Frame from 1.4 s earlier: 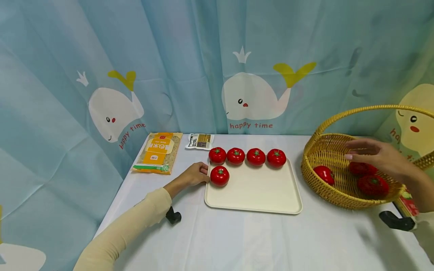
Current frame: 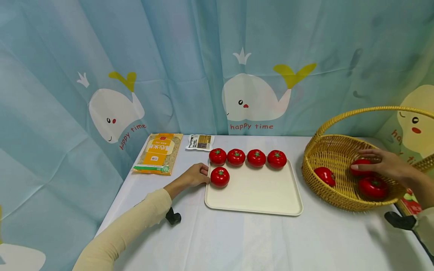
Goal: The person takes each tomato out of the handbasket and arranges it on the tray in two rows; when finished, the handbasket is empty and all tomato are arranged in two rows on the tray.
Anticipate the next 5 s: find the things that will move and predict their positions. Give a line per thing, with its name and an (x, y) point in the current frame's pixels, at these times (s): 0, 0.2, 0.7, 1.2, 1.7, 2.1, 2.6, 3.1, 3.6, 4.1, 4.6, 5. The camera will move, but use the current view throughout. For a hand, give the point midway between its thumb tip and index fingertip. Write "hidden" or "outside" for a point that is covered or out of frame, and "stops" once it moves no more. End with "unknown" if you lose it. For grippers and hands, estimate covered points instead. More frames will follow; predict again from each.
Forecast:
red tomato: (363, 168) (362, 167) (362, 167) (361, 162) (359, 157) (354, 155) (350, 155) (342, 159) (322, 164) (299, 164) (281, 168) (274, 168)
right hand: (366, 159) (367, 161) (366, 164) (365, 159) (363, 154) (358, 151) (354, 152) (345, 156) (324, 164) (303, 162) (286, 165) (279, 164)

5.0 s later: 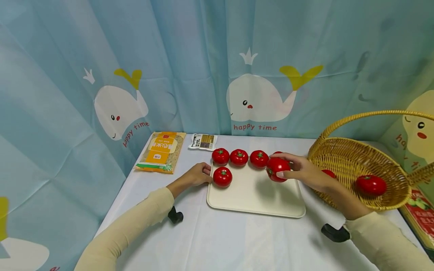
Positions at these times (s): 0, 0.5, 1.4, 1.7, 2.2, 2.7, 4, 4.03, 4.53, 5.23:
red tomato: (278, 169) (265, 173) (254, 175) (251, 176) (246, 178) (243, 177) stops
red tomato: (371, 185) (371, 185) (371, 185) (371, 185) (371, 185) (371, 185) (371, 185) (371, 185) (370, 184) (327, 158)
right hand: (283, 165) (273, 168) (262, 173) (260, 173) (253, 177) (251, 176) (317, 167) (323, 166) (377, 165) (364, 156)

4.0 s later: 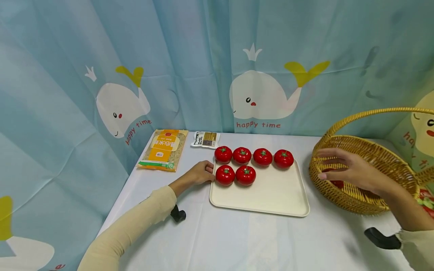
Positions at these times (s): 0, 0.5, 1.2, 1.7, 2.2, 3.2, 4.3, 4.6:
red tomato: (373, 191) (378, 184) (333, 158) (333, 158) (333, 158) (330, 156) (340, 150) (345, 150)
right hand: (328, 165) (384, 164) (371, 155) (357, 146) (349, 140) (335, 154) (342, 151) (347, 150)

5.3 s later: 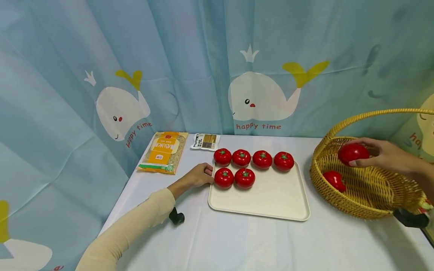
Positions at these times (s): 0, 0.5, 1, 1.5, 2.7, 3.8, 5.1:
red tomato: (353, 154) (357, 162) (350, 166) (334, 168) (301, 179) (286, 177) (275, 179)
right hand: (358, 153) (360, 160) (350, 169) (334, 170) (303, 178) (289, 175) (278, 179)

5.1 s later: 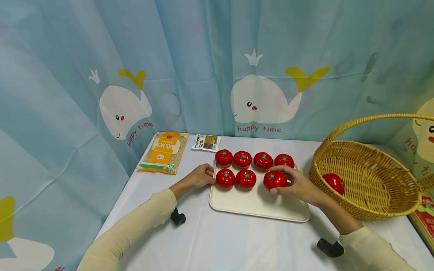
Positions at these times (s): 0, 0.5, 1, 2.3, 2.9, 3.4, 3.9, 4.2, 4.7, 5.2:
red tomato: (275, 181) (272, 182) (270, 183) (267, 181) stops
red tomato: (332, 184) (332, 184) (332, 184) (332, 184) (332, 184) (332, 184) (333, 181) (338, 160) (348, 166) (348, 166)
right hand: (279, 180) (278, 181) (275, 181) (275, 181) (286, 178) (332, 178) (343, 174) (352, 164) (361, 151) (358, 146)

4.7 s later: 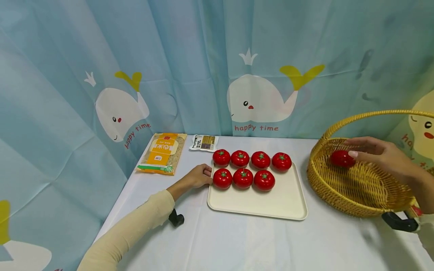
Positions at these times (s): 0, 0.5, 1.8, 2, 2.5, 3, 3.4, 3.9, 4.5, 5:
red tomato: (342, 159) (342, 159) (344, 171) (344, 171) (345, 169) (343, 163) (343, 158) (341, 159) (341, 165) (334, 174)
right hand: (358, 148) (354, 143) (348, 166) (348, 168) (349, 167) (348, 161) (348, 157) (349, 156) (347, 164) (343, 174)

